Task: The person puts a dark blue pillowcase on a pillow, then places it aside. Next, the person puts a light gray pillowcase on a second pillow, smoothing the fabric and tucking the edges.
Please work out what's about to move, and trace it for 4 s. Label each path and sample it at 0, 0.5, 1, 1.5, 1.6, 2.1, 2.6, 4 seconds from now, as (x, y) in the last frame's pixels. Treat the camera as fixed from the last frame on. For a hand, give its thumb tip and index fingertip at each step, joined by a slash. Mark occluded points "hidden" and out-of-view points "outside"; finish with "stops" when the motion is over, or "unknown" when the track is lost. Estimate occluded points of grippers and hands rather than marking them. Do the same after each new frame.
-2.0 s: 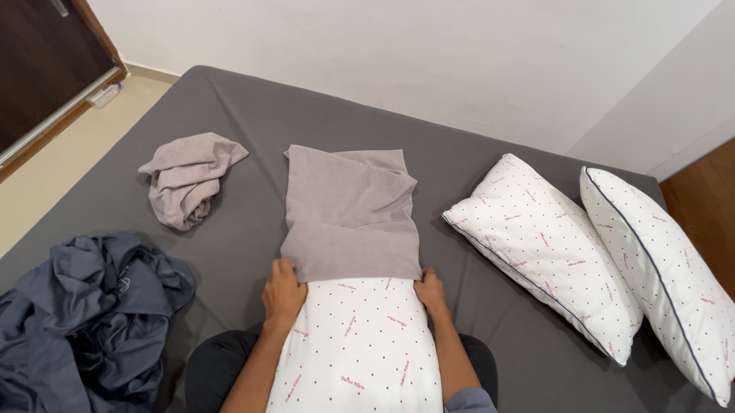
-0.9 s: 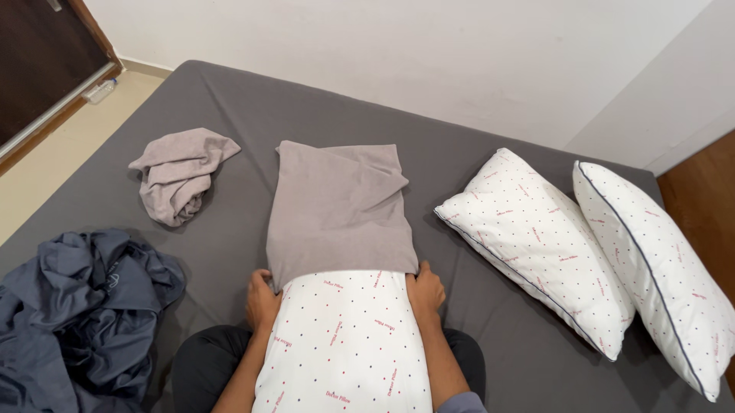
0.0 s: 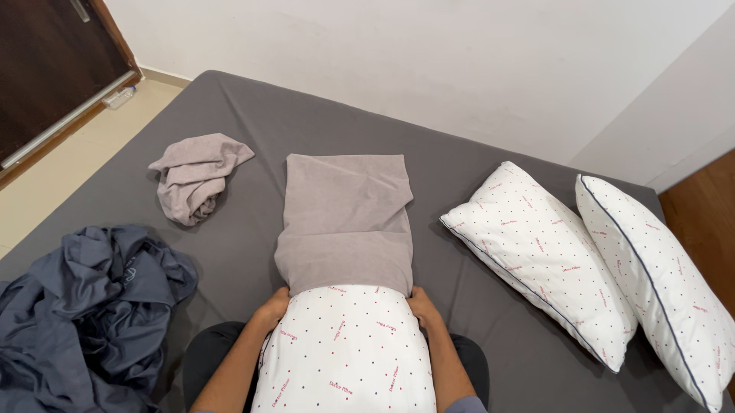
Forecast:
white dotted pillow: (347, 341) (345, 333) (340, 338) (342, 345) (343, 347) (343, 352) (343, 359) (347, 360)
left hand: (304, 296)/(291, 287) (295, 274)/(292, 272) (281, 293)/(284, 286) (287, 306)/(285, 298) (292, 306)/(287, 299) (288, 308)/(274, 296) (290, 277)/(288, 261) (303, 285)/(293, 271)
right hand: (393, 297)/(397, 287) (403, 286)/(413, 276) (407, 290)/(403, 281) (409, 306)/(407, 299) (403, 308)/(401, 305) (410, 314)/(412, 294) (409, 286)/(411, 261) (405, 286)/(413, 265)

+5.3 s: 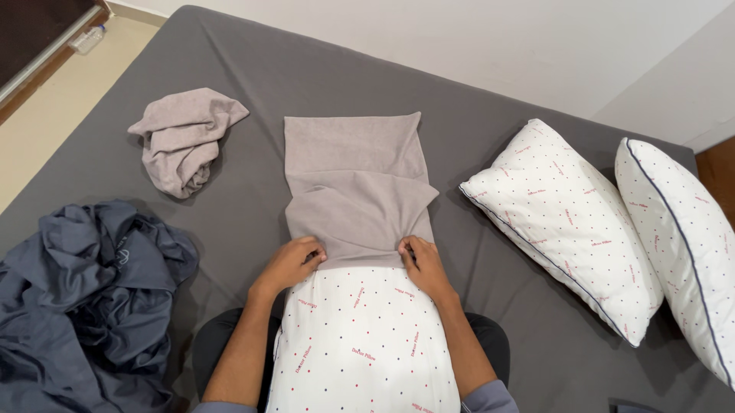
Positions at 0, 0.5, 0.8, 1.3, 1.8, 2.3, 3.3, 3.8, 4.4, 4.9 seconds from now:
left hand: (325, 257)/(322, 256) (315, 240)/(314, 234) (312, 253)/(311, 248) (342, 254)/(335, 244) (298, 254)/(301, 249) (300, 254)/(297, 249) (328, 265)/(330, 262) (327, 261)/(325, 256) (307, 251)/(303, 239) (313, 257)/(308, 242)
right hand: (400, 249)/(401, 248) (404, 246)/(404, 240) (397, 254)/(397, 244) (391, 255)/(396, 249) (422, 255)/(422, 248) (429, 257)/(429, 255) (400, 252)/(398, 248) (408, 246)/(404, 245) (413, 252)/(416, 256) (420, 255)/(431, 264)

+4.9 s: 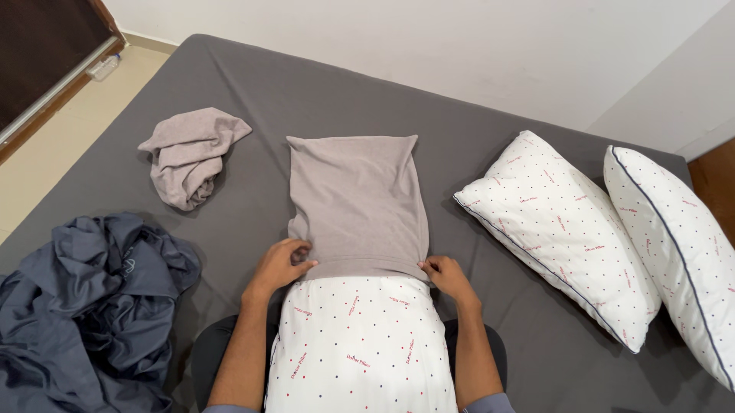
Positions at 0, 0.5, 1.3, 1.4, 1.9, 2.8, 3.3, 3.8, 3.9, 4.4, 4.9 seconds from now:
light gray pillowcase: (356, 209) (358, 210) (359, 211) (360, 212) (357, 211) (355, 213) (353, 203) (359, 143) (359, 158) (347, 182) (350, 186)
white dotted pillow: (358, 333) (360, 333) (358, 334) (360, 334) (357, 334) (362, 330) (365, 316) (357, 274) (356, 284) (357, 303) (365, 303)
left hand: (313, 264)/(308, 250) (325, 263)/(319, 254) (325, 264)/(326, 261) (310, 259)/(313, 252) (303, 264)/(305, 256) (391, 265)/(388, 238) (407, 249)/(399, 213) (304, 183)/(301, 178) (299, 200)/(297, 201) (306, 242)/(305, 221) (324, 235)/(323, 216)
right hand: (418, 262)/(430, 272) (397, 263)/(397, 262) (362, 264)/(362, 258) (364, 264)/(364, 261) (374, 263)/(380, 262) (413, 250)/(422, 250) (441, 230)/(416, 231) (435, 230)/(411, 229) (440, 231)/(434, 228) (408, 248)/(426, 241) (417, 244)/(426, 226)

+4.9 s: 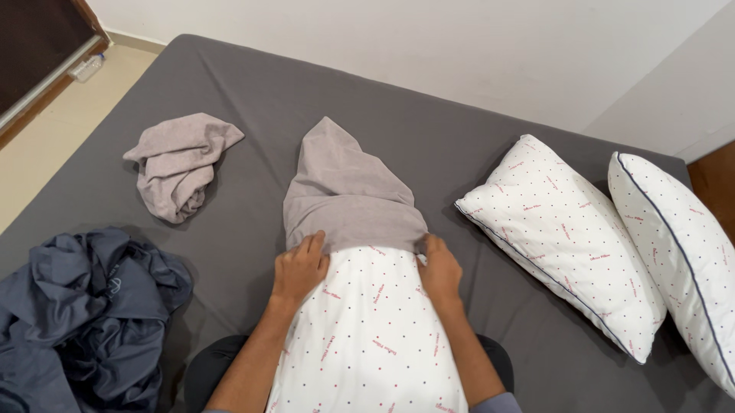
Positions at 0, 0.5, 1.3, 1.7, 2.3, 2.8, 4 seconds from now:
left hand: (320, 250)/(318, 231) (325, 246)/(319, 240) (326, 243)/(318, 235) (323, 244)/(324, 240) (326, 248)/(324, 247) (330, 246)/(328, 248) (295, 254)/(295, 235)
right hand: (417, 257)/(426, 239) (422, 253)/(416, 236) (403, 249)/(403, 247) (396, 243)/(398, 241) (390, 247)/(392, 235) (394, 239)/(394, 238) (402, 242)/(405, 234)

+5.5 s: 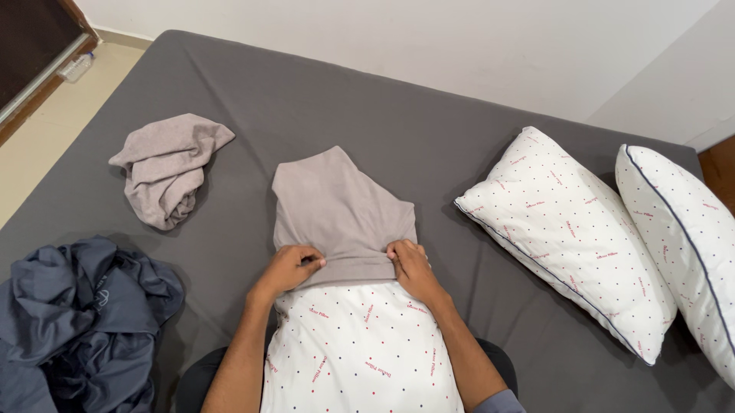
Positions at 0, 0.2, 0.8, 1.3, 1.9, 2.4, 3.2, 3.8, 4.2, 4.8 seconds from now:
white dotted pillow: (358, 335) (360, 336) (360, 337) (359, 334) (359, 333) (358, 332) (356, 311) stops
left hand: (326, 263)/(322, 263) (314, 259)/(311, 257) (284, 262)/(281, 255) (298, 264)/(306, 245) (320, 262)/(320, 249) (313, 252)/(308, 255) (318, 260)/(309, 256) (270, 185)/(265, 197) (244, 153)/(233, 146) (280, 166)/(280, 170)
right hand: (394, 254)/(391, 256) (395, 251)/(395, 249) (401, 258)/(408, 254) (395, 250)/(394, 245) (401, 247)/(402, 247) (409, 241)/(410, 241) (416, 148)/(420, 141) (366, 261)/(363, 246) (366, 266)/(364, 252) (370, 166)/(377, 165)

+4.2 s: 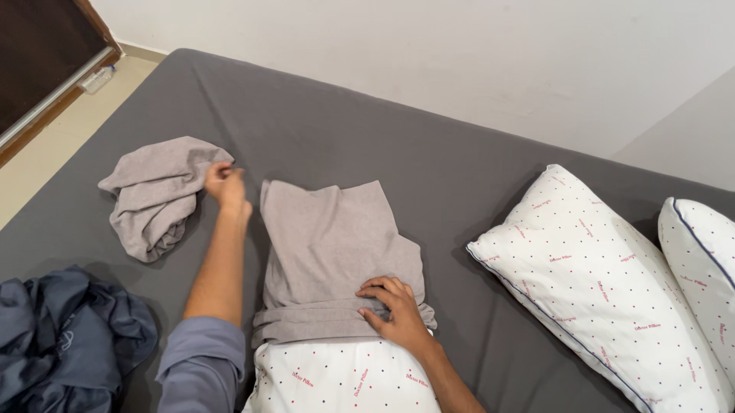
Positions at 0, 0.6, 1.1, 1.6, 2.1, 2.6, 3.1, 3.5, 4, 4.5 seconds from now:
light gray pillowcase: (339, 264) (341, 262) (349, 253) (348, 257) (343, 257) (345, 256) (348, 260) (354, 259) stops
white dotted pillow: (343, 367) (343, 367) (343, 367) (348, 390) (344, 395) (345, 391) stops
left hand: (245, 173)/(233, 165) (283, 187)/(284, 190) (276, 195)/(267, 191) (282, 311)/(280, 303) (300, 315)/(298, 307) (309, 317)/(313, 307) (306, 304)/(298, 306) (282, 292)/(276, 289) (277, 305)/(279, 285) (276, 315)/(281, 306)
right hand: (360, 314)/(359, 297) (378, 192)/(387, 191) (418, 210)/(429, 201) (401, 312)/(398, 309) (395, 310)/(397, 299) (386, 299)/(386, 289) (418, 308)/(412, 297) (431, 304)/(429, 300) (425, 297)/(429, 283) (423, 302)/(423, 291)

